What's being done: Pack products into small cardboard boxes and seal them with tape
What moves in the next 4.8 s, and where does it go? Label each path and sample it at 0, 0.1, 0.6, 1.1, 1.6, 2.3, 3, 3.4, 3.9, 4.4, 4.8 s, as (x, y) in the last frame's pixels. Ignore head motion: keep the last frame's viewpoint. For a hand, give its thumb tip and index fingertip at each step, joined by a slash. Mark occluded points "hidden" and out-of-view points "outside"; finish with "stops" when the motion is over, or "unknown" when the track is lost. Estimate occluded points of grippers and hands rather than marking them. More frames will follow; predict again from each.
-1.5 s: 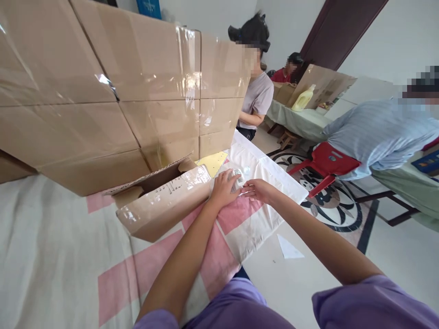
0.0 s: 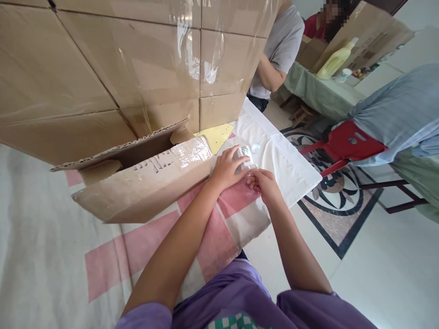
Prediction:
left hand: (248, 169)/(250, 159) (248, 170)/(253, 160) (247, 172)/(256, 165) (248, 174)/(256, 166) (248, 173)/(256, 165) (249, 172)/(259, 170) (250, 172)/(255, 171) (249, 173)/(254, 170) (248, 172)/(252, 170) (247, 173)/(255, 169) (247, 173)/(258, 169)

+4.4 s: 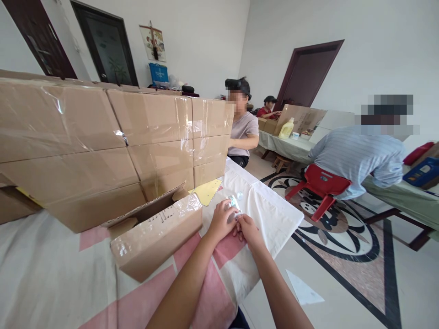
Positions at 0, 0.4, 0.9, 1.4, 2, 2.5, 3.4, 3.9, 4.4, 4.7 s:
small cardboard box with printed text: (157, 234) (157, 234) (157, 234) (157, 234) (157, 234) (157, 231) (161, 228) (161, 226) stops
strip of clear tape: hidden hidden hidden (235, 220) (221, 215) (100, 203) (158, 204) (153, 216) stops
left hand: (234, 218)/(239, 214) (233, 218)/(241, 213) (232, 218)/(241, 214) (236, 224)/(236, 226) (217, 213)/(217, 222) (89, 204)/(99, 207) (141, 207)/(142, 207) (125, 228)/(118, 241) (127, 230)/(112, 241) (126, 229)/(111, 243)
right hand: (237, 215)/(238, 224) (235, 216)/(238, 224) (236, 218)/(240, 227) (234, 223)/(231, 233) (221, 218)/(219, 221) (200, 196)/(194, 190) (189, 205)/(180, 203) stops

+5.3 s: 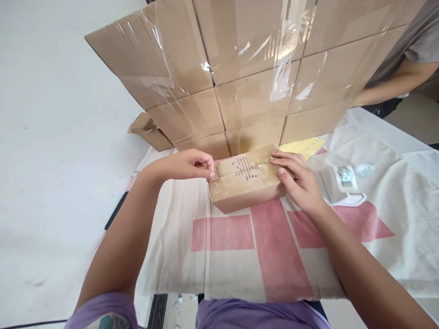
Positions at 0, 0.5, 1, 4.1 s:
small cardboard box with printed text: (247, 178) (249, 176) (250, 177) (373, 101)
left hand: (214, 176)/(208, 178) (218, 180)/(209, 181) (218, 180)/(207, 180) (161, 176)/(153, 185)
right hand: (279, 169)/(269, 163) (278, 170)/(270, 163) (281, 170)/(270, 166) (207, 156)/(205, 160)

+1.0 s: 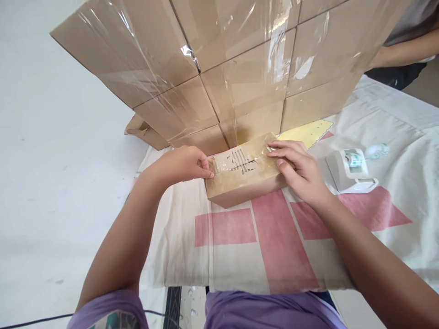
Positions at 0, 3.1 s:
small cardboard box with printed text: (245, 171) (386, 67)
left hand: (213, 177)/(201, 177) (160, 175)/(153, 184)
right hand: (279, 161)/(266, 157) (202, 152)/(200, 156)

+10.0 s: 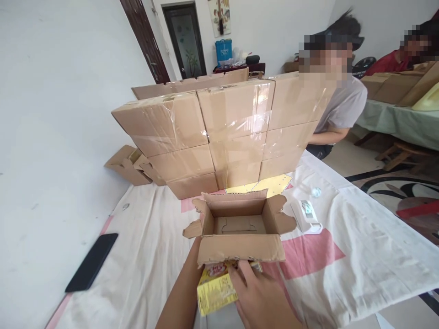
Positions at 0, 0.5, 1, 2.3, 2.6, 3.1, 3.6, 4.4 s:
small cardboard box with torn flaps: hidden hidden (243, 227) (242, 238) (241, 238) (238, 230) stops
yellow product carton: (221, 287) (251, 213) (239, 228) (239, 228) (239, 228) (239, 228) hidden hidden
right hand: (242, 291)/(230, 268) (277, 234)/(279, 224) (289, 217)/(283, 213) (272, 222)/(265, 209) (276, 222)/(265, 211) (268, 232)/(265, 198) (267, 224)/(266, 195) (266, 224)/(262, 197)

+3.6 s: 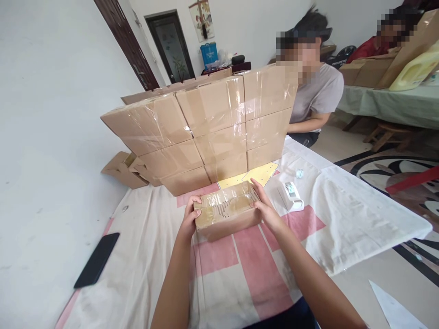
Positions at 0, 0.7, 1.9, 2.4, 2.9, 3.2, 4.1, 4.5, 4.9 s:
small cardboard box with torn flaps: (227, 211) (226, 212) (217, 212) stops
left hand: (200, 210)/(199, 204) (200, 210)/(199, 204) (298, 208)/(285, 183) (299, 206)/(289, 184) (297, 205)/(290, 186) (298, 206)/(290, 186) (300, 206)/(288, 185) (299, 207)/(287, 185) (300, 204)/(285, 182)
right hand: (252, 204)/(251, 180) (251, 203)/(246, 181) (294, 196)/(298, 201) (293, 196)/(298, 199) (299, 200)/(300, 201) (300, 201)/(301, 204) (307, 204)/(308, 216) (296, 200)/(296, 209) (299, 204)/(299, 212)

